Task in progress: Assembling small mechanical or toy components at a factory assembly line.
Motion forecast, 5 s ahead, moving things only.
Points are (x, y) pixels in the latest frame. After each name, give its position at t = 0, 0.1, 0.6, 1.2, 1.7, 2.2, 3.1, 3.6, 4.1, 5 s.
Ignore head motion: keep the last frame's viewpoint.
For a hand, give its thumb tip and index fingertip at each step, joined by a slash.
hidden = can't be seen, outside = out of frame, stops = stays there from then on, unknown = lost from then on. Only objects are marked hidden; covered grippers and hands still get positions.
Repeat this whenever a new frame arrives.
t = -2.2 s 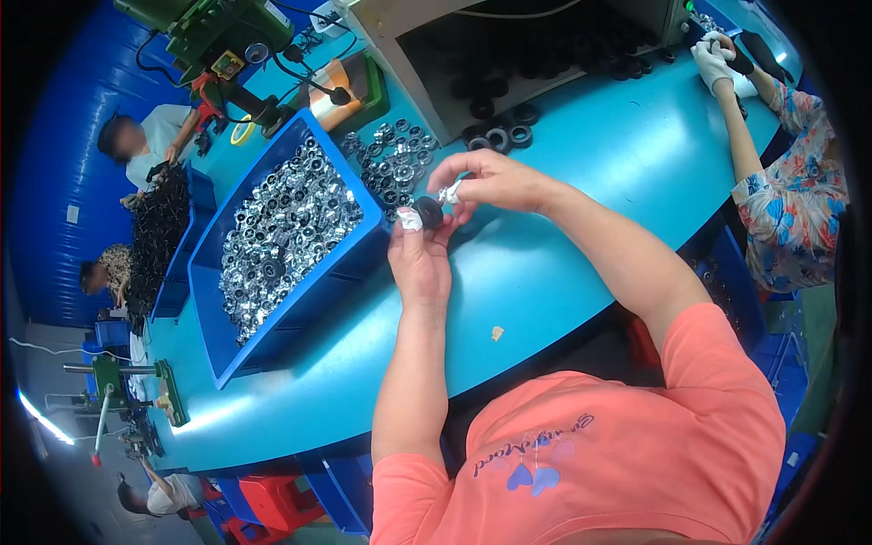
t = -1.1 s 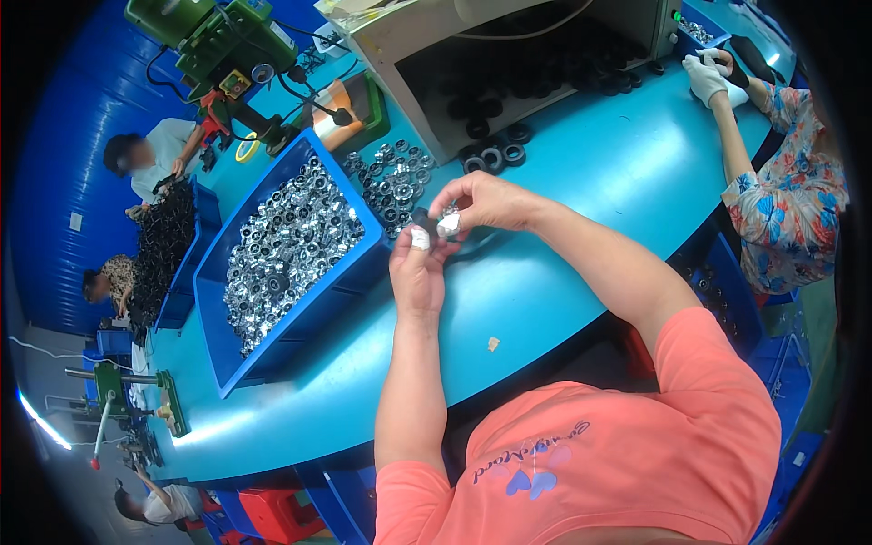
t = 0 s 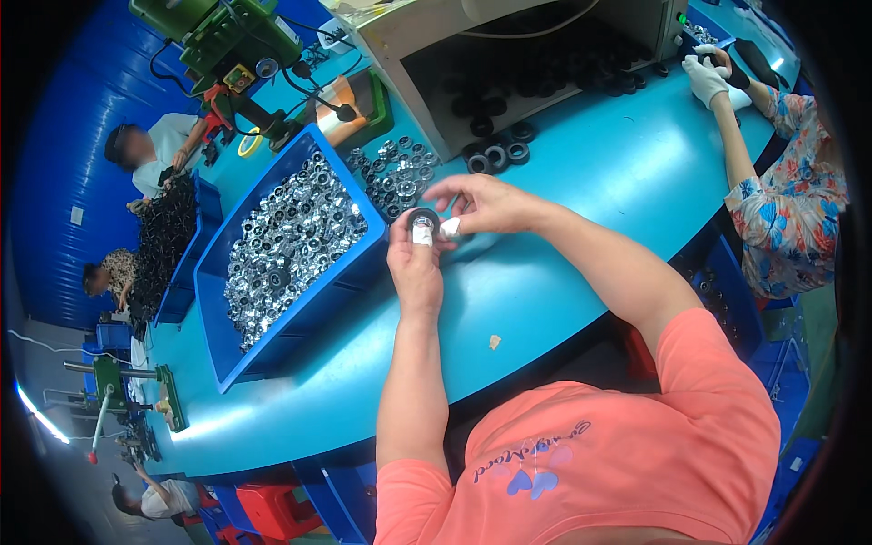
black rubber toy tire: (424, 222) (421, 223) (420, 226) (424, 227) (441, 223) (438, 224) (440, 226) (438, 225) (430, 226) (357, 461)
chrome toy wheel hub: (424, 223) (422, 223) (421, 227) (424, 228) (443, 221) (438, 223) (441, 226) (438, 223) (433, 229) (359, 462)
left hand: (424, 224)/(421, 210) (424, 224)/(422, 210) (422, 223)/(420, 208) (427, 227)/(422, 210) (450, 233)/(426, 201) (453, 234)/(427, 204) (453, 236)/(434, 211) (453, 232)/(433, 210) (399, 226)/(445, 221) (377, 460)/(367, 449)
right hand: (447, 233)/(426, 209) (447, 232)/(433, 217) (441, 236)/(435, 224) (444, 232)/(432, 219) (447, 220)/(443, 211) (445, 225)/(439, 219) (451, 225)/(439, 217) (445, 211)/(436, 211) (472, 172)/(467, 154) (479, 181)/(474, 154)

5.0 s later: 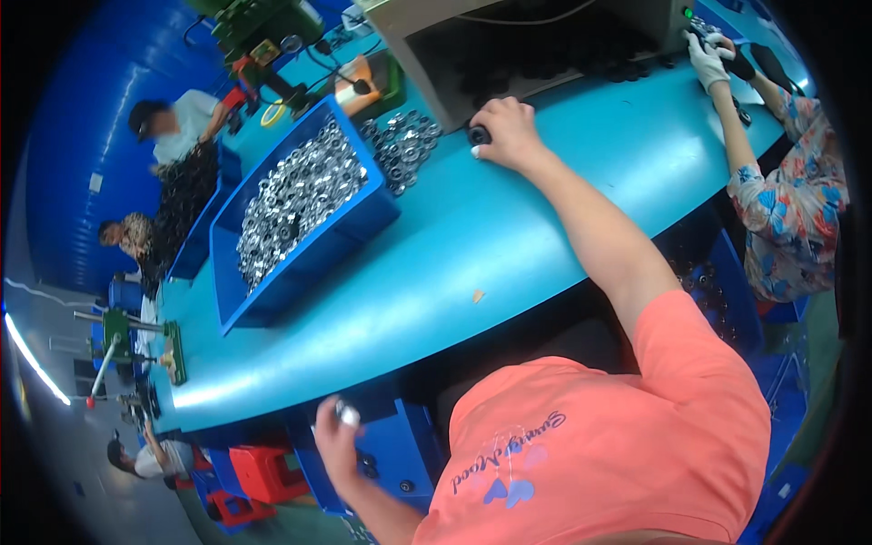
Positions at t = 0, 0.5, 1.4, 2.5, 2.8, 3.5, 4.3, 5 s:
black rubber toy tire: (478, 135) (433, 165) (433, 187) (422, 191) (423, 191) (414, 190) (427, 186) (431, 186)
chrome toy wheel hub: hidden hidden hidden hidden (445, 152) (453, 175) (437, 186) (441, 184)
left hand: (359, 408)/(352, 399) (410, 238)/(408, 220) (421, 191)/(425, 171) (398, 190)/(437, 177) (397, 190)/(436, 176) (400, 191)/(418, 175) (425, 195)/(428, 195) (433, 199)/(434, 194)
right hand: (480, 151)/(477, 126) (437, 187)/(427, 157) (444, 166)/(434, 147) (446, 160)/(441, 148) (446, 161)/(447, 148) (434, 170)/(426, 169) (437, 191)/(432, 190) (438, 190)/(439, 191)

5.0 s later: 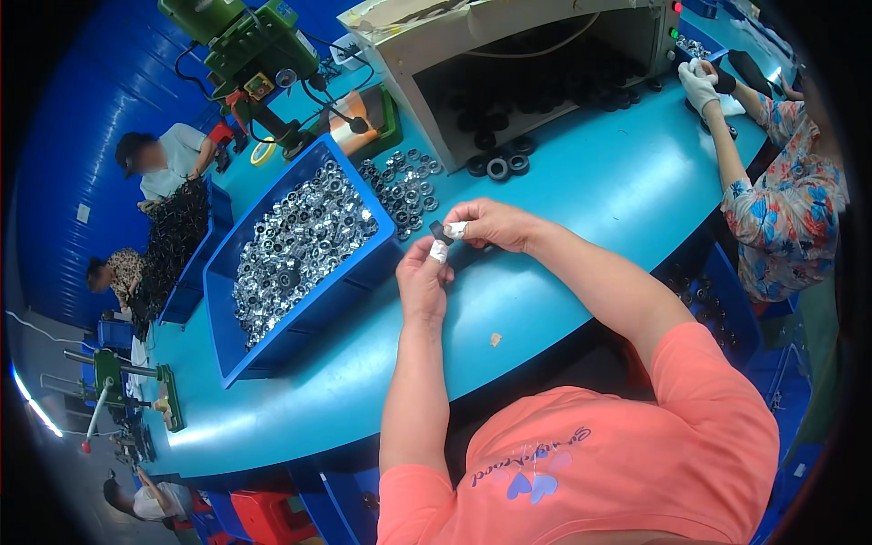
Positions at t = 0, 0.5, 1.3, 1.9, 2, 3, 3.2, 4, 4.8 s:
black rubber toy tire: (439, 232) (455, 235) (432, 233) (429, 229) (427, 229) (432, 229) (437, 231) (427, 243) (414, 241)
chrome toy wheel hub: (448, 229) (465, 231) (447, 234) (458, 215) (458, 213) (453, 217) (451, 226) (431, 245) (419, 243)
left hand: (440, 245)/(441, 239) (454, 254)/(446, 224) (433, 242)/(434, 241) (424, 244)/(428, 234) (421, 244)/(425, 234) (422, 245)/(429, 233) (427, 244)/(434, 233) (427, 250)/(424, 235) (409, 237)/(409, 233)
right hand: (447, 236)/(446, 237) (470, 246)/(469, 240) (448, 247)/(442, 236) (454, 236)/(441, 223) (455, 228)/(441, 215) (452, 237)/(451, 211) (452, 242)/(450, 218) (440, 250)/(435, 234) (428, 253)/(419, 242)

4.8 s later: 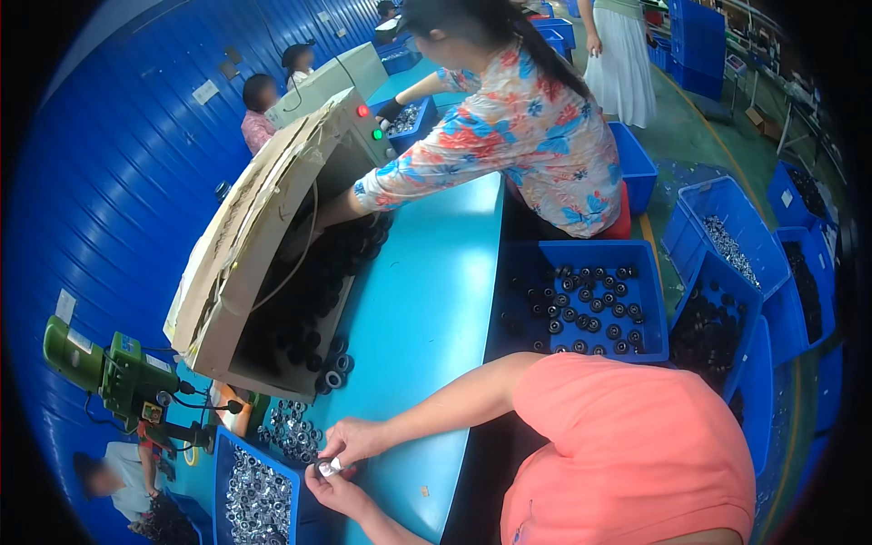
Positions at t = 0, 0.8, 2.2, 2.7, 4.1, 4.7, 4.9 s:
black rubber toy tire: (323, 467) (329, 452) (333, 449) (338, 447) (336, 456) outside hidden
chrome toy wheel hub: (327, 466) hidden (332, 448) (338, 447) (336, 456) outside hidden
left hand: (320, 466)/(319, 462) (338, 458)/(318, 448) (345, 451)/(321, 441) (352, 450)/(326, 439) (350, 456)/(328, 453) outside outside
right hand: (333, 471)/(325, 467) (324, 469)/(319, 470) (328, 441)/(317, 437) (329, 437)/(324, 441) (344, 453)/(337, 453) (335, 378)/(324, 365) (343, 386)/(329, 372)

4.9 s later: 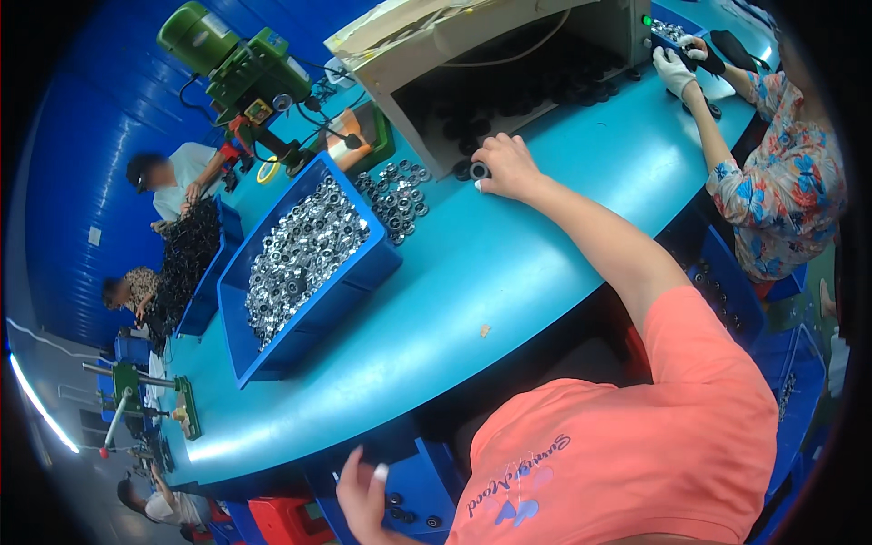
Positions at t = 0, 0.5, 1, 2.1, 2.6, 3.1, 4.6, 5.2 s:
black rubber toy tire: (480, 170) (436, 237) (421, 240) (418, 237) (416, 238) (414, 243) (424, 241) (422, 240)
left hand: (383, 469)/(365, 450) (436, 238)/(428, 219) (440, 249)/(418, 226) (413, 245)/(429, 231) (400, 247)/(428, 240) (396, 248)/(418, 236) (402, 241)/(427, 239) (403, 242)/(431, 237)
right hand: (479, 187)/(475, 165) (448, 246)/(431, 215) (427, 220)/(409, 204) (436, 234)/(421, 225) (438, 233)/(420, 226) (431, 223)/(426, 226) (442, 245)/(433, 223) (441, 247)/(429, 230)

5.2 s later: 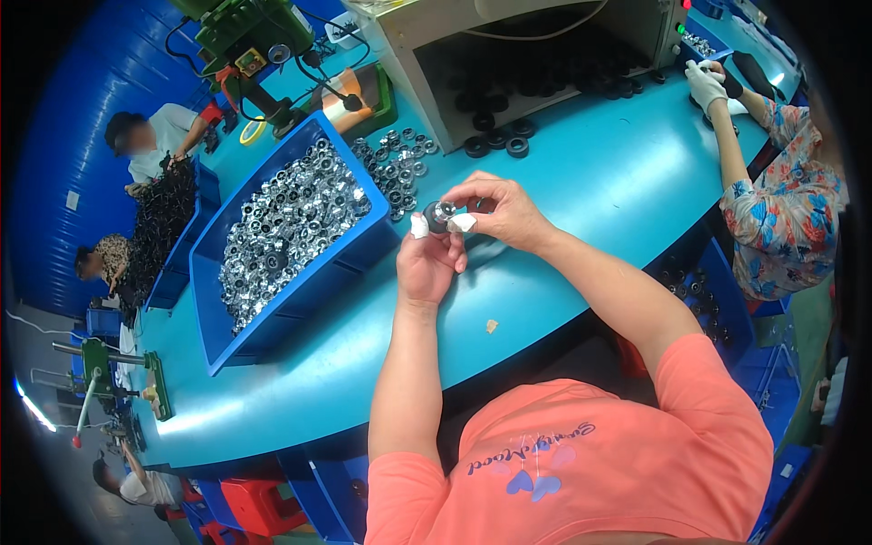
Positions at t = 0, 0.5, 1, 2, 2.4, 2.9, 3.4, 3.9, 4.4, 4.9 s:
black rubber toy tire: (436, 217) (440, 213) (438, 220) (444, 217) (447, 214) (454, 207) (454, 216) (442, 215) stops
chrome toy wheel hub: (444, 211) (449, 216) (435, 220) (445, 217) (457, 214) (460, 210) (461, 216) (475, 209) (464, 208) (454, 218)
left hand: (411, 217)/(445, 214) (430, 217)/(449, 200) (433, 220)/(444, 202) (452, 219)/(438, 194) (457, 229)/(436, 193) (456, 225)/(446, 205) (453, 232)/(452, 229) (434, 223)/(444, 219) (424, 223)/(431, 214) (436, 219)/(440, 203)
right hand: (457, 227)/(445, 206) (464, 225)/(447, 207) (469, 224)/(448, 211) (460, 215)/(446, 205) (462, 213)/(452, 207) (459, 215)/(454, 220) (459, 220)/(458, 224) (462, 227)/(455, 216) (467, 216)/(458, 201) (462, 219)/(453, 211)

